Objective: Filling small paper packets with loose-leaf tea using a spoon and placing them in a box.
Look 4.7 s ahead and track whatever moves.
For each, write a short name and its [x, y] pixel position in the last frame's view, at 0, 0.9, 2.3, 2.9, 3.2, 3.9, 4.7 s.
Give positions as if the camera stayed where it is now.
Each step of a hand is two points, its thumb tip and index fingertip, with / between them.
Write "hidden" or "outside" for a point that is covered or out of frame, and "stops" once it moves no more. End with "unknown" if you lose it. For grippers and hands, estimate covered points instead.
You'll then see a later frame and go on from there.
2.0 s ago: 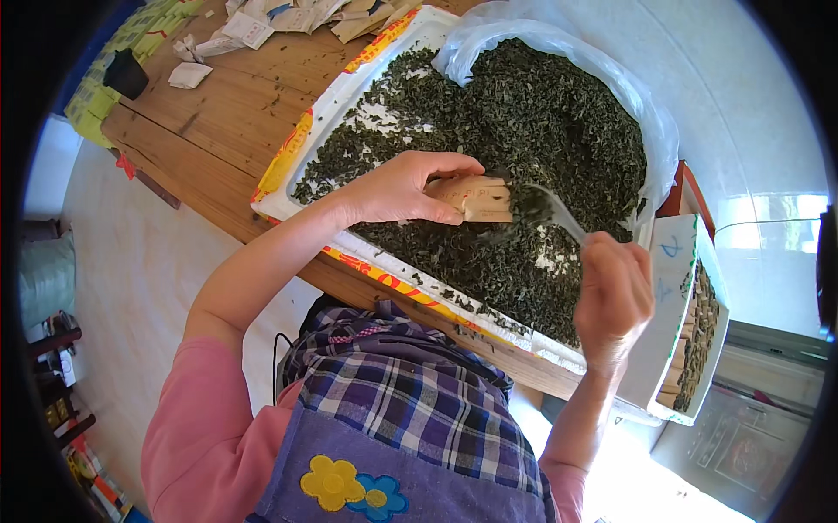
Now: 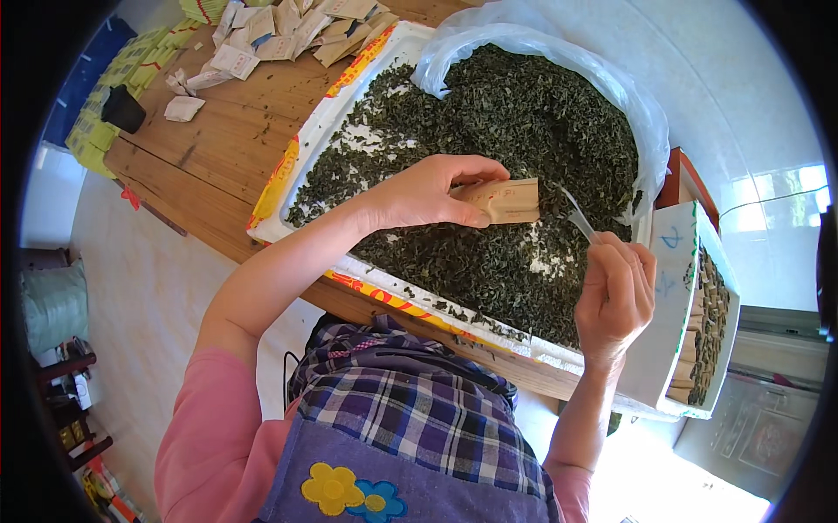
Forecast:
brown paper tea packet: [501, 201] [519, 188] [500, 190] [501, 199] [499, 196] [516, 202] [515, 208]
clear plastic spoon: [576, 213] [593, 192] [558, 205] [546, 265] stops
left hand: [487, 225]/[507, 181] [504, 212]/[517, 168] [490, 196]/[517, 176] [484, 215]/[511, 180] [481, 221]/[504, 165] [497, 232]/[519, 179] [497, 236]/[522, 168]
right hand: [596, 247]/[596, 250] [611, 246]/[614, 250] [596, 264]/[600, 253] [579, 284]/[582, 276] [576, 262]/[580, 252] [551, 233]/[556, 226] [542, 234]/[550, 229]

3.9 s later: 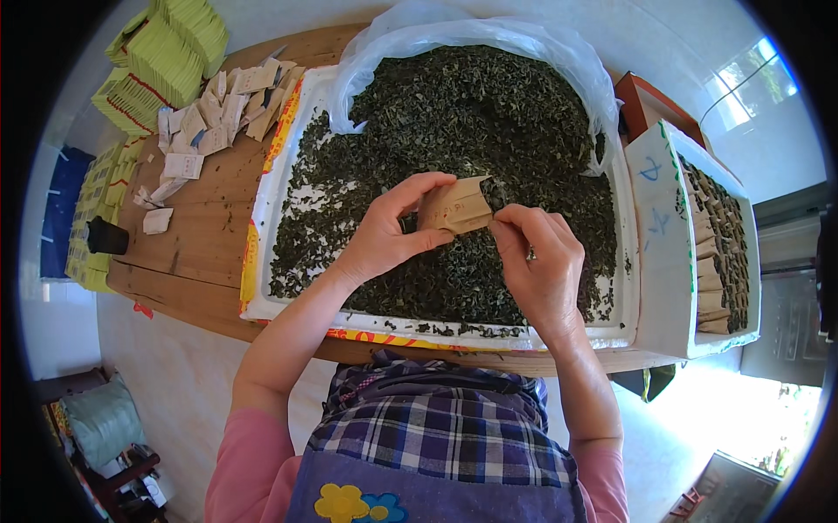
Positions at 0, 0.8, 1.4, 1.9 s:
brown paper tea packet: [456, 207] [459, 213] [648, 185] [721, 232]
left hand: [452, 241]/[454, 181] [455, 244]/[451, 170] [405, 201]/[406, 161] [381, 189]/[385, 160]
right hand: [500, 224]/[502, 216] [494, 227]/[500, 219] [679, 218]/[685, 210] [742, 248]/[741, 248]

